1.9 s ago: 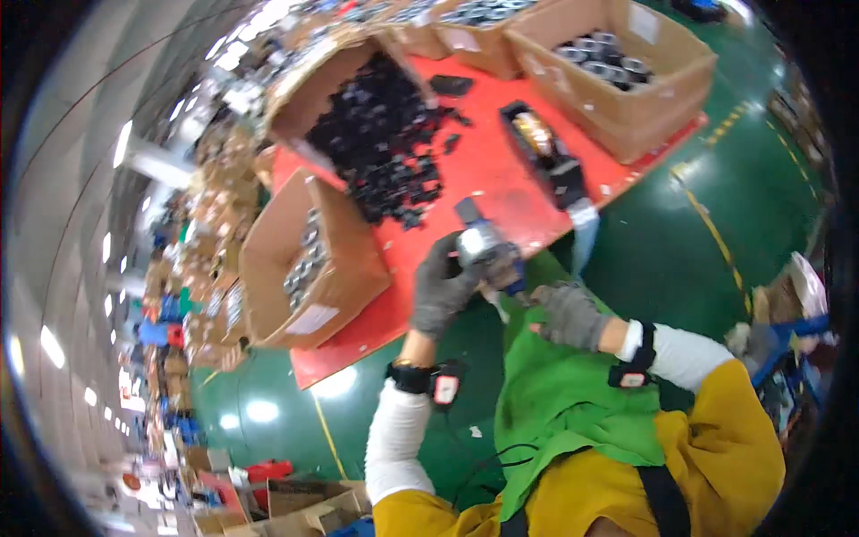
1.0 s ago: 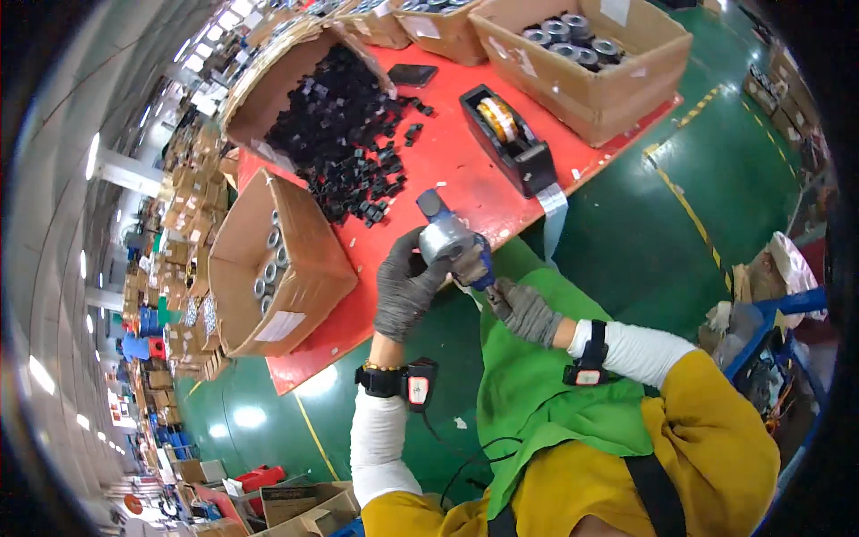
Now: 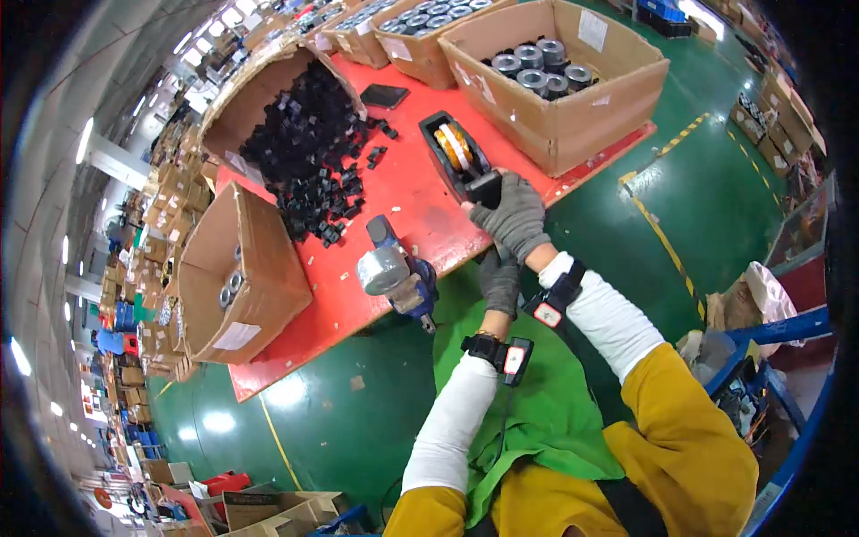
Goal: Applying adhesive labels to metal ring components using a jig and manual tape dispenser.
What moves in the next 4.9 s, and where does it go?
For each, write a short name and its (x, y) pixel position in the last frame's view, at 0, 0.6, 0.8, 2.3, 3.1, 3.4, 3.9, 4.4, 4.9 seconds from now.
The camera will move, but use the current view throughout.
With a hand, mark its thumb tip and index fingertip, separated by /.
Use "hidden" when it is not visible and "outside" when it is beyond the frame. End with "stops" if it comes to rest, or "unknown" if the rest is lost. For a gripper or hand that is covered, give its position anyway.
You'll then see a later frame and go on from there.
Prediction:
black plastic clip: hidden hidden hidden hidden (361, 314) (377, 339) (392, 337) (401, 335) (399, 328)
small white label: hidden hidden hidden hidden (363, 318) (379, 343) (395, 344) (405, 339) (397, 324)
left hand: (509, 248)/(498, 241) (528, 266)/(519, 254) (525, 261)/(516, 247) (351, 231)/(341, 224) (348, 320)/(354, 294) (367, 348)/(376, 319) (383, 349)/(388, 323) (390, 345)/(397, 319) (381, 342)/(390, 315)
right hand: (467, 210)/(500, 171) (526, 231)/(532, 209) (526, 259)/(528, 245) (535, 286)/(542, 277) (377, 318)/(381, 304) (393, 341)/(394, 332) (410, 340)/(414, 332) (411, 343)/(407, 314) (414, 344)/(410, 314)

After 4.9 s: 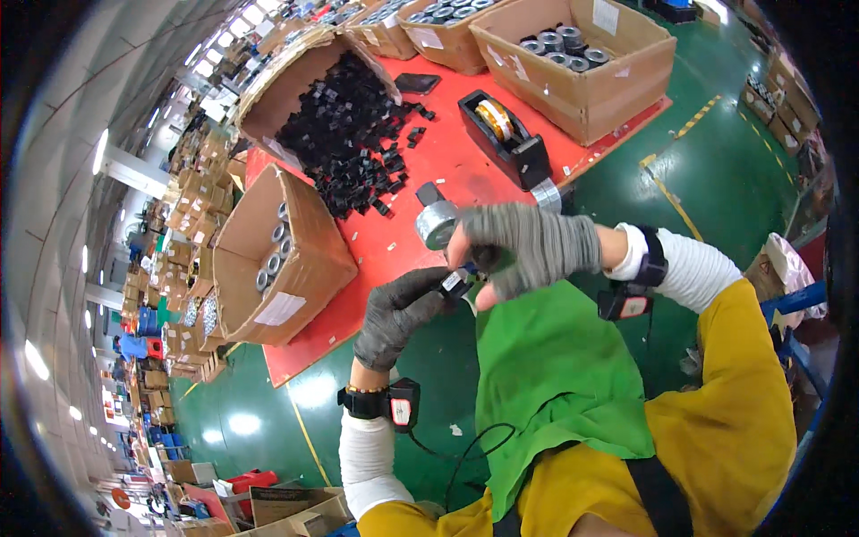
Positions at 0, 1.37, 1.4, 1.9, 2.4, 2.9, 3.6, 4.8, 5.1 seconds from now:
black plastic clip: (456, 283) (428, 214) stops
piece of clear tape: hidden hidden hidden (574, 205) (585, 219) (588, 221) (476, 291) (492, 292) (476, 272)
left hand: (439, 299)/(445, 275) (534, 201)/(555, 208) (528, 194)/(552, 201) (508, 136)/(542, 149) (521, 152)/(543, 163) (546, 163)/(553, 163) (371, 213)/(423, 208) (495, 296)/(495, 295) (492, 290)/(494, 299)
right hand: (477, 292)/(470, 264) (517, 137)/(520, 126) (518, 136)/(521, 125) (609, 248)/(617, 243) (610, 249)/(618, 241) (613, 260)/(621, 248) (507, 322)/(508, 306) (507, 308)/(512, 294) (491, 271)/(497, 259)

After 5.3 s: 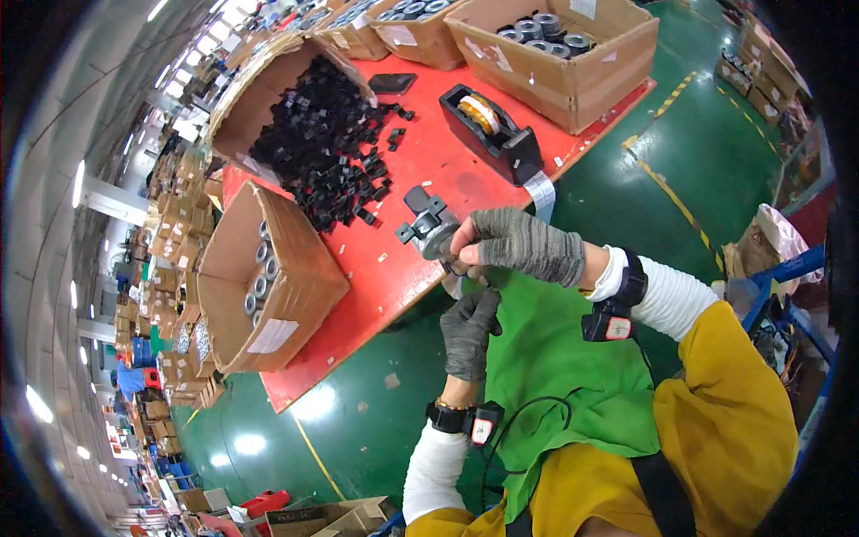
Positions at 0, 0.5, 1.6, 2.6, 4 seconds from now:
left hand: (491, 292)/(497, 302) (401, 252)/(406, 249) (388, 185)/(383, 165) (434, 260)/(446, 255) (416, 277)/(412, 265)
right hand: (465, 256)/(458, 255) (464, 253)/(437, 237) (409, 215)/(410, 207) (462, 260)/(457, 252) (478, 232)/(452, 237)

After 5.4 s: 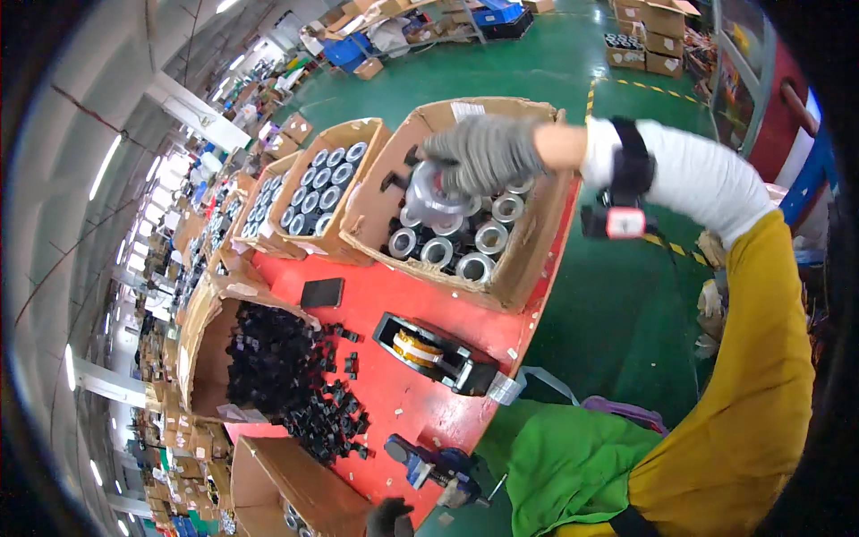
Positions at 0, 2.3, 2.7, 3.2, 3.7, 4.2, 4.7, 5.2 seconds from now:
silver metal ring: hidden (256, 510) outside (408, 496) (406, 495) (411, 520) (420, 483) (419, 474)
silver metal ring: hidden (241, 518) (355, 525) (379, 484) stops
left hand: (387, 507)/(388, 500) (252, 512)/(255, 522) outside/(362, 527) (396, 493)/(386, 484) (404, 520)/(396, 509) (416, 528)/(409, 512) (427, 486)/(405, 480) (434, 478)/(411, 467)
right hand: (444, 193)/(421, 165) (506, 226)/(491, 220) (490, 252)/(477, 238) (581, 312)/(577, 309) (545, 398)/(541, 394) (533, 454)/(525, 447) (511, 487)/(492, 474) (514, 479)/(495, 461)

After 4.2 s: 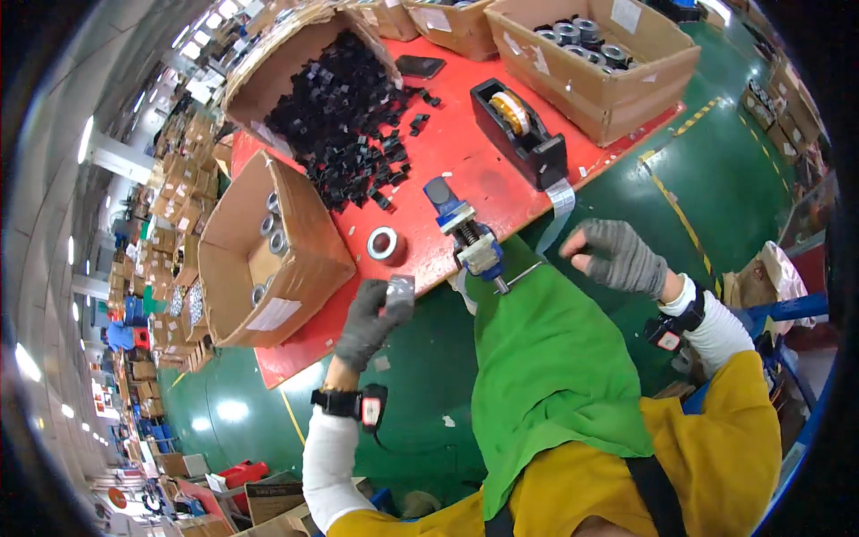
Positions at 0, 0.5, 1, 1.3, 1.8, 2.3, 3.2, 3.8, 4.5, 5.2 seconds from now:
silver metal ring: (400, 294) (452, 236) (453, 229) (454, 230) stops
black plastic clip: hidden hidden hidden hidden hidden hidden hidden hidden (441, 266) (466, 279)
small white label: hidden hidden hidden hidden hidden hidden (598, 226) (581, 228) (452, 275) (469, 300)
left hand: (399, 308)/(399, 288) (452, 249)/(435, 228) (465, 244)/(443, 223) (465, 245)/(438, 216) (573, 273)/(553, 245) (568, 224)/(560, 211) (509, 366)/(523, 348) (378, 200)/(367, 192) (429, 277)/(445, 256) (459, 299)/(472, 279)
right hand: (581, 260)/(575, 252) (534, 296)/(523, 270) (525, 303)/(517, 274) (500, 318)/(500, 288) (574, 231)/(576, 199) (585, 220)/(588, 205) (607, 229)/(615, 220) (590, 229)/(599, 222) (467, 271)/(473, 260) (487, 294)/(477, 251)

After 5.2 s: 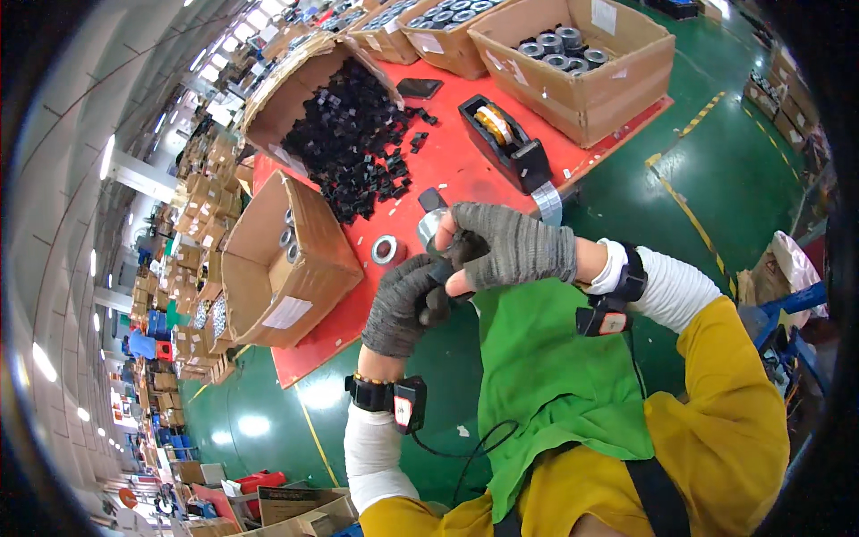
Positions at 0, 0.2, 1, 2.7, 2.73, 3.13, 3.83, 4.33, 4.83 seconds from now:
black plastic clip: (443, 275) (451, 301) (431, 223) stops
piece of clear tape: hidden hidden hidden (580, 227) (580, 228) (589, 231) (481, 283) (479, 288) hidden
left hand: (441, 296)/(450, 276) (446, 302)/(453, 294) (404, 231)/(411, 226) (518, 156)/(540, 168) (518, 158)/(540, 170) (541, 173)/(547, 172) (357, 210)/(415, 202) (360, 224)/(403, 200) (421, 275)/(426, 274)
right hand: (458, 286)/(448, 249) (484, 305)/(472, 275) (443, 209)/(444, 200) (613, 261)/(619, 250) (613, 260)/(620, 249) (609, 258)/(616, 247) (525, 330)/(530, 315) (515, 319)/(518, 307) (508, 308)/(514, 300)

